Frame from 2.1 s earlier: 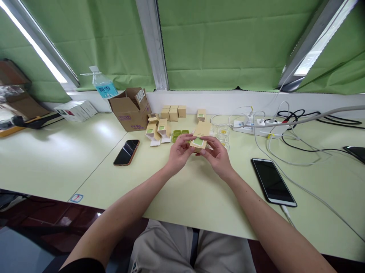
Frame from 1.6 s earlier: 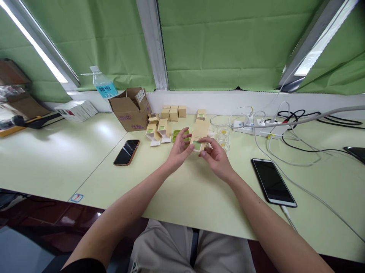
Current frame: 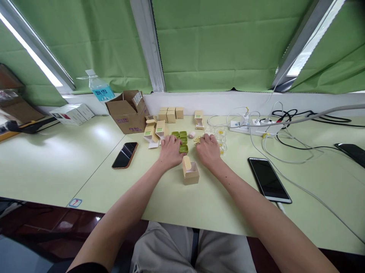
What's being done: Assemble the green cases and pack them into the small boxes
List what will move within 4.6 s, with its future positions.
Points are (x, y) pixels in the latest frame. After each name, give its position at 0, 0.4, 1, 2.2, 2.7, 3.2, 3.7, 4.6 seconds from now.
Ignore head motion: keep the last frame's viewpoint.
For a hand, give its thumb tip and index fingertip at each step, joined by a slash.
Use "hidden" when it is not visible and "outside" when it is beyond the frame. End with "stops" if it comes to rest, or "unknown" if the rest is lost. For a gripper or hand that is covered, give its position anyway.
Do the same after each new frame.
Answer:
green plastic case: (184, 149) (184, 143) (190, 131) (201, 144) stops
small yellow loop: hidden hidden (205, 139) hidden hidden hidden hidden (194, 141)
left hand: (185, 153)/(182, 146) (184, 148)/(184, 138) (193, 138)/(193, 121) (200, 150)/(205, 141) (203, 152)/(209, 143) (202, 150)/(206, 144) (201, 147)/(200, 135) (203, 147)/(200, 137)
right hand: (203, 148)/(199, 149) (202, 146)/(198, 147) (211, 140)/(208, 140) (209, 147)/(202, 144) (208, 146)/(204, 146) (208, 146)/(203, 144) (204, 149)/(202, 143) (198, 150)/(204, 137)

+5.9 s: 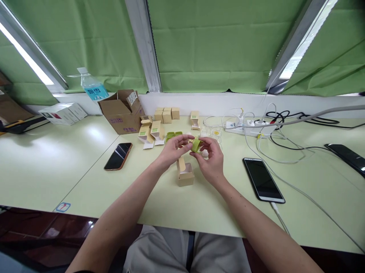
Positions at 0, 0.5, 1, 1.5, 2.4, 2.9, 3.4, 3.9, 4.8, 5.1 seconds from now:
green plastic case: (196, 145) (192, 145) (194, 145) (192, 146) (194, 144) (194, 143) (192, 144) (176, 132) (192, 141) (194, 143)
pale pink insert: (205, 154) (205, 154) (205, 154) (205, 154) (205, 154) (205, 154) (205, 154) (205, 154) (201, 142) (201, 145)
left hand: (196, 144)/(195, 139) (194, 146)/(191, 145) (189, 140)/(193, 146) (189, 144)/(192, 142) (188, 139)/(191, 144) (190, 139)/(193, 143) (189, 141)/(191, 142) (172, 128)/(175, 131) (192, 140)/(189, 134) (195, 141)/(193, 137)
right hand: (192, 150)/(198, 140) (195, 151)/(195, 144) (196, 153)/(189, 143) (196, 153)/(186, 146) (196, 151)/(187, 145) (195, 150)/(187, 149) (195, 150)/(186, 145) (213, 149)/(210, 147) (197, 145)/(199, 138) (195, 147)/(197, 140)

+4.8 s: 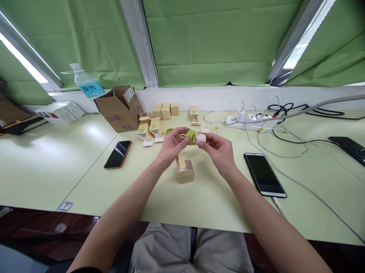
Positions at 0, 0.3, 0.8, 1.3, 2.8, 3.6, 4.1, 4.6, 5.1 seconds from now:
green plastic case: (191, 137) (194, 140) (194, 140) (193, 139) (191, 138) (191, 138) (190, 139) (179, 132) (176, 128)
pale pink insert: (201, 139) (200, 141) (201, 142) (199, 140) (190, 141) (190, 140) (189, 142) (181, 132) (182, 128)
left hand: (191, 137)/(189, 130) (194, 138)/(192, 133) (197, 139)/(197, 134) (199, 151)/(197, 132) (195, 146)/(201, 134) (194, 146)/(200, 132) (195, 147)/(199, 134) (176, 126)/(185, 123) (180, 133)/(178, 120)
right hand: (197, 142)/(199, 134) (195, 144)/(197, 137) (196, 141)/(196, 141) (196, 138)/(195, 141) (195, 147)/(187, 136) (194, 145)/(187, 133) (192, 146)/(183, 133) (214, 140)/(208, 133) (222, 150)/(218, 149)

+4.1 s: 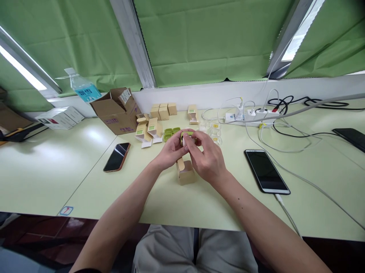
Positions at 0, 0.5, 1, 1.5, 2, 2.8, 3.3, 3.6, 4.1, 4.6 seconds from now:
small kraft paper box: (186, 174) (186, 174) (186, 174) (186, 174) (186, 174) (186, 174) (186, 174) (186, 174) (185, 174) (185, 164)
green plastic case: (187, 138) (176, 132) (172, 128) (180, 130) (190, 138) (190, 140) (191, 141) (193, 142) (201, 135) (204, 134)
small yellow loop: hidden hidden hidden (174, 132) (182, 135) (182, 138) (184, 139) (186, 140) (199, 130) (208, 129)
pale pink insert: (185, 141) (178, 131) (179, 128) (187, 130) (196, 139) (196, 142) (197, 141) (197, 140) (197, 137) (197, 135)
clear plastic cover: hidden hidden (214, 145) (203, 137) (203, 141) (202, 142) (200, 141) (200, 142) (200, 143) (196, 137)
left hand: (192, 146)/(196, 133) (172, 126)/(182, 122) (176, 133)/(175, 120) (186, 138)/(180, 122) (191, 145)/(191, 129) (191, 149)/(192, 131) (190, 145)/(191, 133) (192, 145)/(193, 137) (189, 174)/(180, 147) (174, 157)/(175, 138)
right hand: (190, 146)/(179, 133) (213, 138)/(206, 131) (221, 148)/(218, 147) (201, 141)/(208, 127) (199, 142)/(196, 130) (198, 142)/(194, 133) (194, 144)/(191, 133) (193, 145)/(191, 134) (202, 139)/(201, 130) (200, 141)/(204, 130)

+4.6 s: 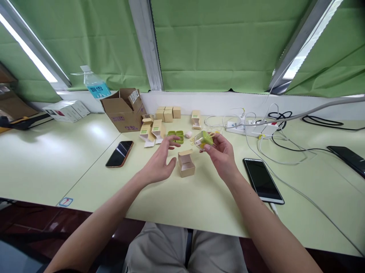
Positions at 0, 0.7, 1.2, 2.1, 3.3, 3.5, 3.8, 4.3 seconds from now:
green plastic case: (207, 139) (186, 158) (185, 160) (185, 162) hidden hidden hidden hidden
small yellow loop: (212, 134) (189, 156) (185, 160) hidden hidden hidden hidden hidden
clear plastic cover: (199, 141) (177, 160) hidden hidden hidden hidden hidden hidden
left hand: (177, 158)/(179, 140) (182, 165)/(185, 157) (180, 165)/(186, 149) (179, 163)/(184, 147) (185, 157)/(183, 152) (185, 159)/(183, 153) (182, 160)/(180, 157) (182, 164)/(180, 163)
right hand: (203, 145)/(207, 135) (185, 166)/(184, 151) (191, 165)/(185, 156) (188, 165)/(184, 160) (186, 159)/(190, 154) (186, 159)/(191, 154) (186, 162)/(190, 158) (185, 164)/(188, 162)

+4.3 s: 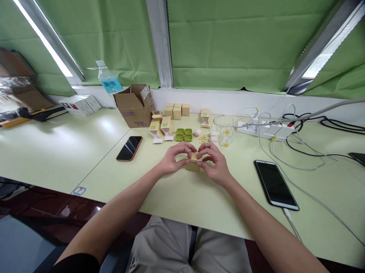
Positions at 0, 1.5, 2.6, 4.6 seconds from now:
small kraft paper box: (194, 162) (192, 131) (187, 111) (187, 111)
small kraft paper box: (205, 118) (205, 118) (205, 118) (208, 138)
left hand: (193, 161)/(190, 160) (193, 136)/(192, 124) (186, 123)/(185, 118) (197, 155)/(202, 140)
right hand: (195, 161)/(198, 160) (215, 141)/(210, 152) (206, 150)/(201, 158) (206, 147)/(209, 140)

